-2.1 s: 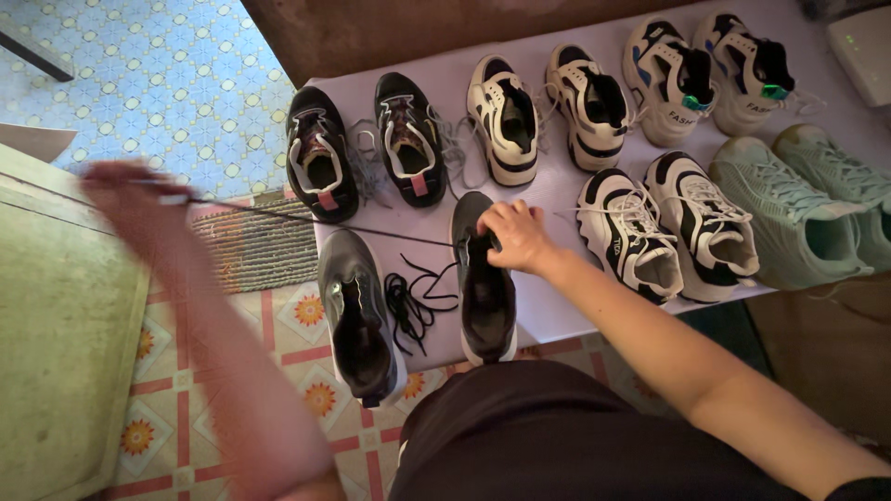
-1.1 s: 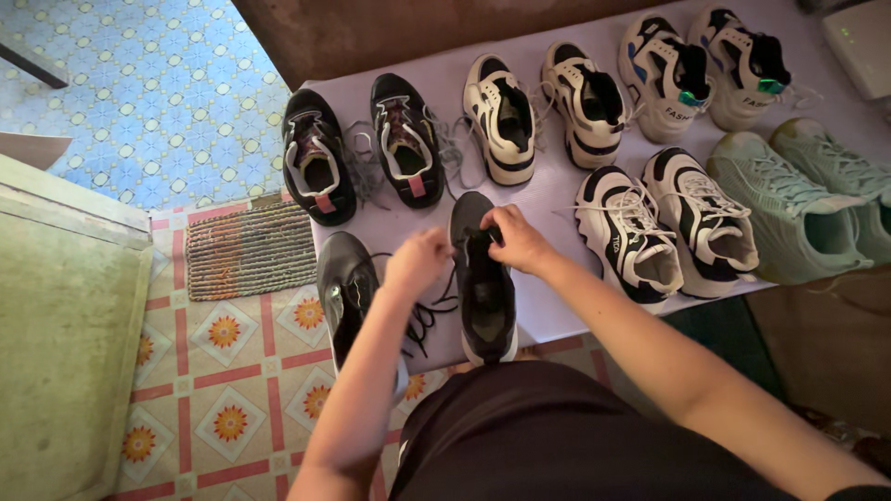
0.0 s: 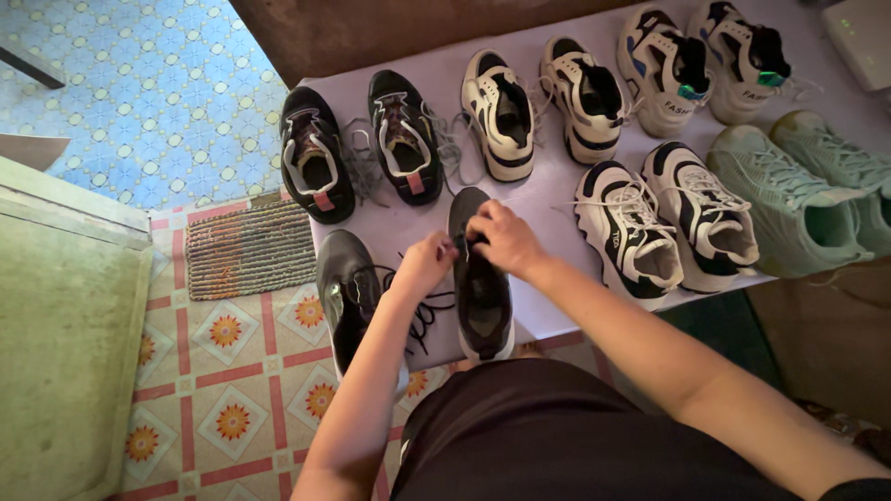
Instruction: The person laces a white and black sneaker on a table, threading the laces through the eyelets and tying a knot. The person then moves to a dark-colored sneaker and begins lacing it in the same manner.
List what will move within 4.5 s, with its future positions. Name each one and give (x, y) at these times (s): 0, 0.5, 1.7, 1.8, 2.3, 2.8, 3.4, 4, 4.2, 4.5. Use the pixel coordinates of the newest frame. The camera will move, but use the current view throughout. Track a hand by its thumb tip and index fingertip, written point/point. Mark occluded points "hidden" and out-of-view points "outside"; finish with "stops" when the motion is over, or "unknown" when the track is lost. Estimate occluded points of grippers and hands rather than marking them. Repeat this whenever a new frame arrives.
black shoelace: (458, 250) (456, 247) (459, 248) (463, 247) (452, 219) (389, 217) (483, 237) stops
left hand: (455, 250)/(445, 244) (454, 247)/(447, 240) (460, 246)/(449, 255) (460, 245)/(446, 252) (388, 202)/(403, 211) (10, 133)/(34, 149) (480, 241)/(482, 237) (473, 237)/(474, 222) (477, 239)/(476, 235) (483, 234)/(478, 231)
right hand: (479, 249)/(476, 235) (481, 245)/(480, 234) (493, 252)/(500, 240) (492, 260)/(498, 257) (509, 253)/(514, 250) (501, 248)/(505, 247) (507, 247)/(503, 243) (506, 249)/(502, 241) stops

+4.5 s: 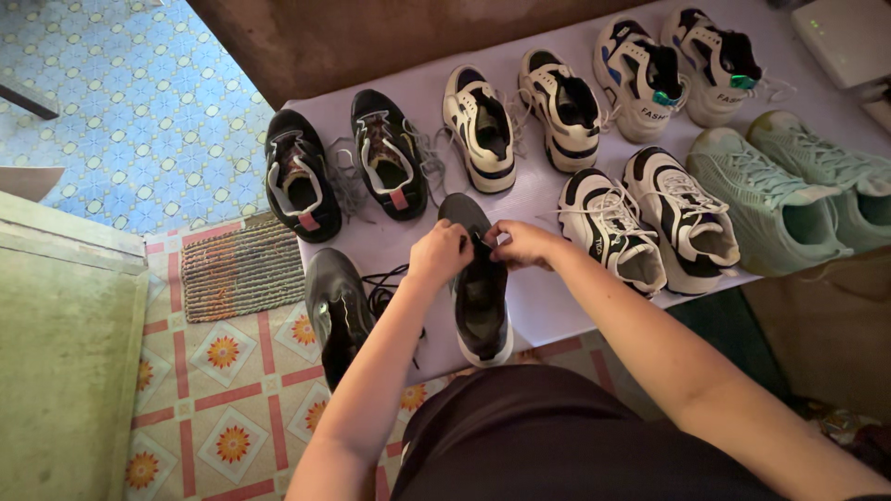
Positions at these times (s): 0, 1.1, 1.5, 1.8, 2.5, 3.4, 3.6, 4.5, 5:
dark gray sneaker with white sole: (477, 281) (478, 280) (476, 279) (476, 280) (476, 279) (491, 277) (494, 278) (501, 282) (501, 279)
black shoelace: (472, 241) (472, 240) (478, 241) (473, 244) (530, 200) (528, 221) (529, 235) (467, 261) (466, 260)
left hand: (469, 243)/(463, 241) (470, 244)/(461, 240) (474, 248)/(468, 246) (471, 251)/(467, 248) (469, 262)/(464, 246) (462, 274)/(438, 247) (469, 268)/(460, 255) (471, 273)/(470, 261) (452, 249)/(451, 249)
right hand: (494, 259)/(487, 242) (491, 256)/(486, 243) (487, 242)/(486, 244) (481, 245)/(483, 241) (639, 46)/(634, 31) (544, 212)/(551, 212) (542, 191)/(528, 180) (483, 261)/(484, 256) (500, 265)/(492, 249)

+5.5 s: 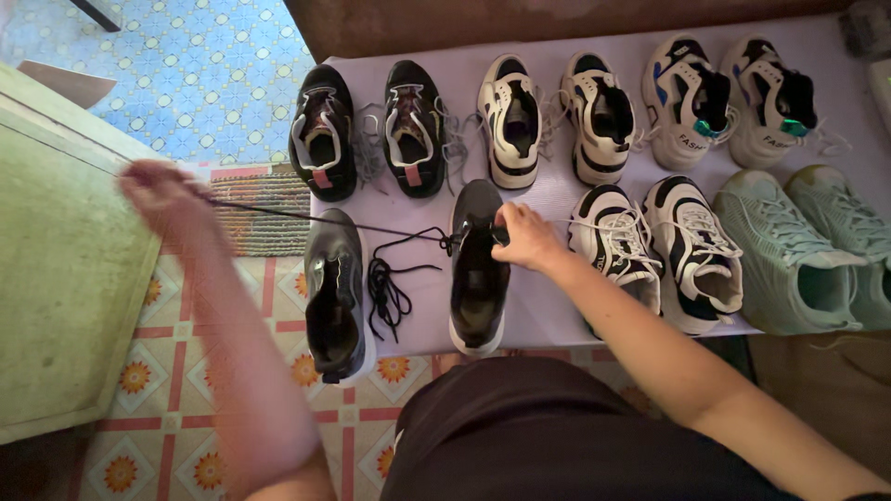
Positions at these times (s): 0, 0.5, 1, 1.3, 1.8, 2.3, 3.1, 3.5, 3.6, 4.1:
black shoelace: (359, 227) (360, 250) (452, 243) (460, 237) (420, 227) (336, 235) (436, 251) (486, 235) stops
left hand: (150, 166)/(166, 170) (113, 218)/(137, 208) (450, 248)/(444, 237) (445, 231)/(444, 232) (335, 219)/(357, 220) (87, 234)/(89, 223) (417, 228)/(420, 213) (484, 234)/(480, 231) (481, 232)/(480, 229) (473, 237)/(471, 234)
right hand: (498, 250)/(503, 221) (493, 246)/(492, 231) (486, 250)/(486, 230) (491, 254)/(496, 256) (501, 247)/(505, 243) (496, 245)/(497, 244) (494, 245)/(491, 244) stops

